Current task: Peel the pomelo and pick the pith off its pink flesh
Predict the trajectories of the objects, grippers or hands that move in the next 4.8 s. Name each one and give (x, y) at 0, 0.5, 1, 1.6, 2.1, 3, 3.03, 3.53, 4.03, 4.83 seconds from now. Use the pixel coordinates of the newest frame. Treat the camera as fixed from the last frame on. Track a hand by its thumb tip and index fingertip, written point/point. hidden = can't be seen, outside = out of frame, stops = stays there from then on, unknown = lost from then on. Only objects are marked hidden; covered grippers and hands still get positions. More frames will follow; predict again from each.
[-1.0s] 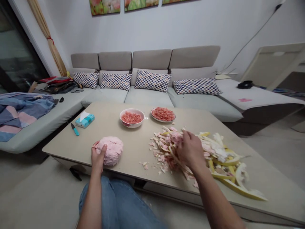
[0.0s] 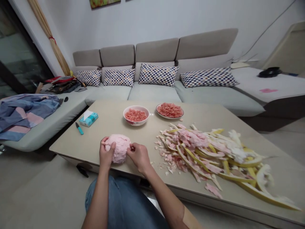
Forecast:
peeled pink pomelo: (118, 148) (116, 150) (117, 149) (116, 148) (117, 149) (116, 148) (116, 149) (117, 148) (115, 149) (124, 152)
left hand: (114, 142)/(109, 138) (112, 144)/(106, 139) (112, 144)/(107, 138) (109, 143)/(104, 138) (113, 145)/(107, 139) (110, 145)/(105, 138) (110, 145)/(105, 138) (110, 145)/(106, 138) (111, 144)/(105, 139) (127, 146)/(122, 138)
right hand: (128, 148)/(127, 149) (128, 149)/(126, 145) (129, 147)/(128, 146) (129, 145)/(128, 147) (130, 148)/(129, 149) (147, 139)/(145, 138) (152, 138)/(150, 136) (150, 145)/(149, 136) (127, 149)/(126, 142) unknown

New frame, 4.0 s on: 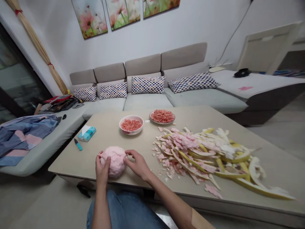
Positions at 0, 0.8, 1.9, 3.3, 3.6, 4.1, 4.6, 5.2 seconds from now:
peeled pink pomelo: (114, 161) (122, 163) (127, 165) (119, 165) (120, 164) (120, 164) (117, 165) (117, 165)
left hand: (109, 157)/(104, 152) (124, 157)/(119, 149) (122, 157)/(125, 152) (108, 155)/(112, 153) (111, 154)/(114, 151) (108, 155)/(113, 153) (105, 156)/(110, 153) (104, 157)/(109, 154)

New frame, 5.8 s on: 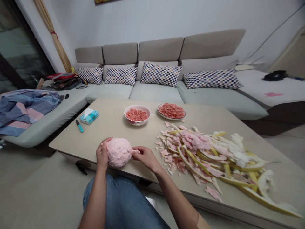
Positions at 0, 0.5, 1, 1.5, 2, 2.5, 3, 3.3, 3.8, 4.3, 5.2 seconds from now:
left hand: (105, 142)/(111, 139) (105, 142)/(111, 139) (104, 142)/(109, 139) (105, 141)/(109, 138) (107, 140)/(112, 138) (107, 141)/(112, 139) (108, 141)/(113, 139) (108, 142)/(113, 140) (110, 141)/(114, 140) (108, 142)/(113, 140) (113, 146)/(97, 138)
right hand: (133, 153)/(129, 150) (133, 154)/(131, 153) (177, 141)/(173, 138) (138, 154)/(135, 147) (131, 150)/(128, 152) (131, 149)/(128, 148) (133, 147)/(132, 148) (132, 149)/(130, 149) (134, 148)/(134, 149) (135, 145)/(133, 146) (132, 144)/(134, 149)

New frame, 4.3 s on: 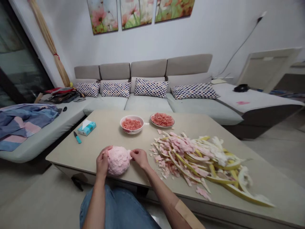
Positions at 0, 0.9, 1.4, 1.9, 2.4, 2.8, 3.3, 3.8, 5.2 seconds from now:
peeled pink pomelo: (118, 161) (116, 160) (112, 158) (110, 159) (111, 159) (111, 158) (111, 157) (112, 157) (114, 158)
left hand: (107, 150)/(111, 148) (111, 154)/(96, 147) (104, 152)/(104, 147) (109, 153)/(102, 147) (109, 153)/(102, 148) (109, 153)/(103, 147) (109, 153)/(103, 147) (110, 153)/(105, 147) (111, 155)/(106, 148)
right hand: (131, 153)/(129, 154) (128, 152)/(131, 156) (125, 152)/(126, 153) (134, 151)/(134, 153) (143, 149)/(142, 146) (122, 157)/(120, 155) (124, 157)/(121, 157) (125, 156)/(121, 156) (126, 154)/(124, 156)

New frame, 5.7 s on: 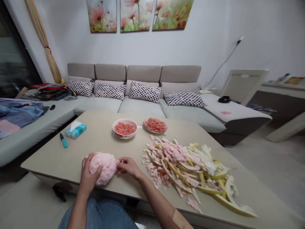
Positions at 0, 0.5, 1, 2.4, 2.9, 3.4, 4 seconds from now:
left hand: (100, 166)/(96, 157) (98, 165)/(93, 157) (99, 166)/(94, 157) (103, 167)/(99, 156) (102, 168)/(99, 158) (103, 166)/(101, 159) (103, 167)/(101, 160)
right hand: (115, 165)/(115, 165) (132, 165)/(128, 164) (131, 172)/(127, 166) (118, 163)/(115, 165) (117, 163)/(114, 163) (120, 165)/(116, 165) (119, 167)/(117, 167)

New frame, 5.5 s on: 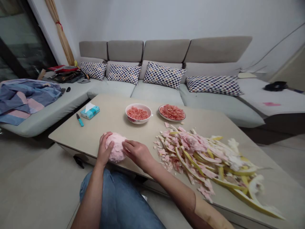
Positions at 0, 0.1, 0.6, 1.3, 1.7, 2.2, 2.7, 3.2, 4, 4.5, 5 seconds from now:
peeled pink pomelo: (116, 147) (117, 147) (118, 147) (120, 147) (119, 147) (118, 148) (118, 147) (122, 145) (122, 147) (122, 149) (123, 151)
left hand: (113, 141)/(112, 134) (115, 142)/(113, 134) (118, 144)/(115, 135) (120, 144)/(117, 136) (118, 144)/(115, 136) (117, 146)/(115, 136) (117, 144)/(114, 135) (123, 143)/(121, 134) (122, 145)/(120, 136) (122, 148)/(121, 138) (123, 151)/(123, 140)
right hand: (124, 149)/(122, 145) (124, 150)/(124, 147) (128, 148)/(127, 148) (130, 146)/(129, 147) (128, 146)/(127, 145) (130, 140)/(127, 141) (125, 145)/(122, 143) (130, 143)/(130, 145) (133, 141)/(131, 141) unknown

